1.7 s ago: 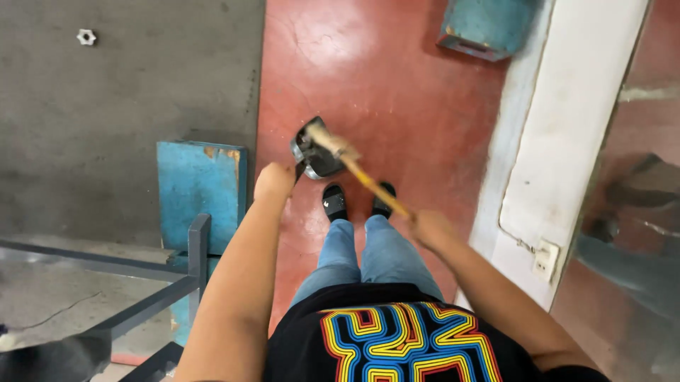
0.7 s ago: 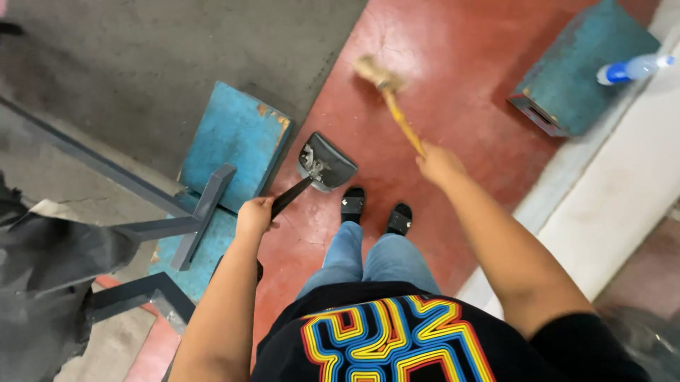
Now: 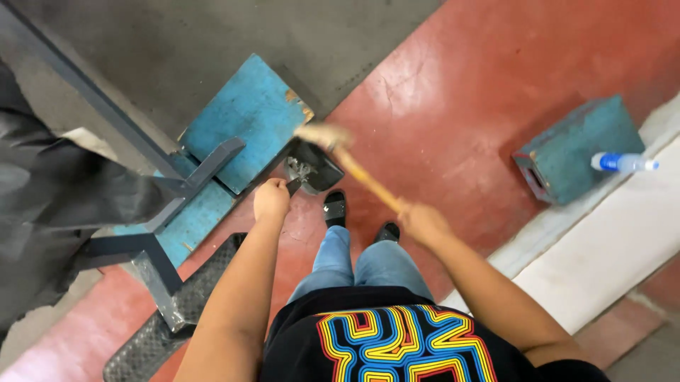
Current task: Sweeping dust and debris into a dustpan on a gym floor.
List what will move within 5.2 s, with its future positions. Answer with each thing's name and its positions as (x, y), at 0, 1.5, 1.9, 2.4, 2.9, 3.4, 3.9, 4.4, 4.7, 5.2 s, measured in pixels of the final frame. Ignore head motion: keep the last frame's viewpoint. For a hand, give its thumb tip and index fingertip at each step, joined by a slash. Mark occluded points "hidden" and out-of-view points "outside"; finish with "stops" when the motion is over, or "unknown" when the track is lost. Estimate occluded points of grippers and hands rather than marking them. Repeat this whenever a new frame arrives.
broom with yellow wooden handle: (352, 167) (357, 173) (439, 105) (532, 56) outside outside (536, 29) (487, 49) (526, 10) (508, 22)
black long-handled dustpan: (310, 172) (294, 176) (364, 131) (483, 13) outside outside outside outside outside (462, 8)
left hand: (284, 184)/(287, 187) (289, 187)/(293, 191) (343, 136)/(342, 138) (441, 22)/(437, 34) outside/(458, 8) outside/(454, 10) outside/(459, 9) outside/(457, 7) (456, 3)/(457, 15) (407, 47)/(422, 33)
right hand: (398, 214)/(405, 213) (419, 206)/(420, 196) (467, 163)/(469, 148) (547, 108)/(542, 107) (611, 30)/(597, 41) (524, 44)/(529, 46) (537, 103)/(536, 102) (488, 105)/(489, 112) (519, 76)/(516, 79) (523, 91)/(509, 102)

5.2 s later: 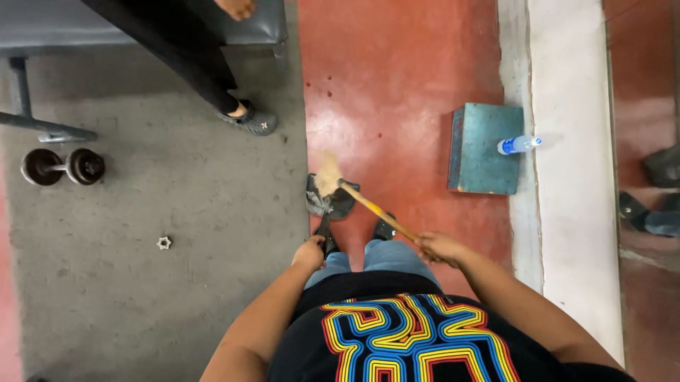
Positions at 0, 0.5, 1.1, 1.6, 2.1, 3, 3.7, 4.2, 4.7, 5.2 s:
broom with yellow wooden handle: (363, 201) (389, 207) (434, 260) (518, 341) (469, 310) (529, 282) (519, 269) (463, 276) (512, 345) outside
black long-handled dustpan: (328, 204) (336, 204) (407, 232) (479, 280) (507, 279) (504, 247) (510, 251) (498, 251) (523, 320) outside
left hand: (324, 264)/(322, 241) (323, 274)/(324, 250) (365, 274)/(373, 269) (437, 279)/(439, 279) (484, 274)/(477, 273) (472, 234)/(473, 233) (485, 240)/(484, 241) (475, 239)/(474, 238) (477, 301)/(487, 297) outside
right hand: (416, 238)/(415, 243) (414, 253)/(415, 257) (442, 306)/(433, 308) (495, 377)/(491, 373) (456, 353)/(449, 351) (503, 313)/(497, 311) (487, 306)/(490, 302) (443, 325)/(443, 321) outside/(474, 379) outside

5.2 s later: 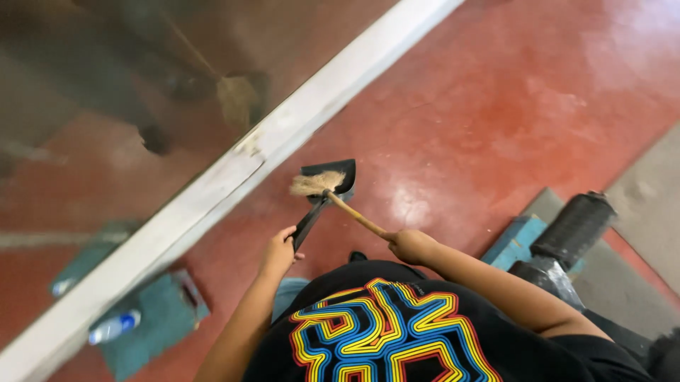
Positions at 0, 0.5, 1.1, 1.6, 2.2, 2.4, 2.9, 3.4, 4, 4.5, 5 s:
broom with yellow wooden handle: (343, 206) (404, 147) (486, 129) (583, 89) (661, 44) outside outside outside outside outside outside
black long-handled dustpan: (325, 189) (394, 125) (494, 103) (607, 53) outside outside outside outside outside outside outside
left hand: (289, 241)/(295, 229) (343, 140)/(354, 139) (445, 86)/(453, 96) (552, 39)/(554, 51) outside/(647, 3) outside/(677, 11) outside outside outside outside outside
right hand: (391, 245)/(383, 239) (428, 200)/(424, 197) (482, 172)/(476, 174) (576, 132)/(566, 136) (642, 77)/(629, 85) (665, 88)/(652, 96) outside outside outside outside outside

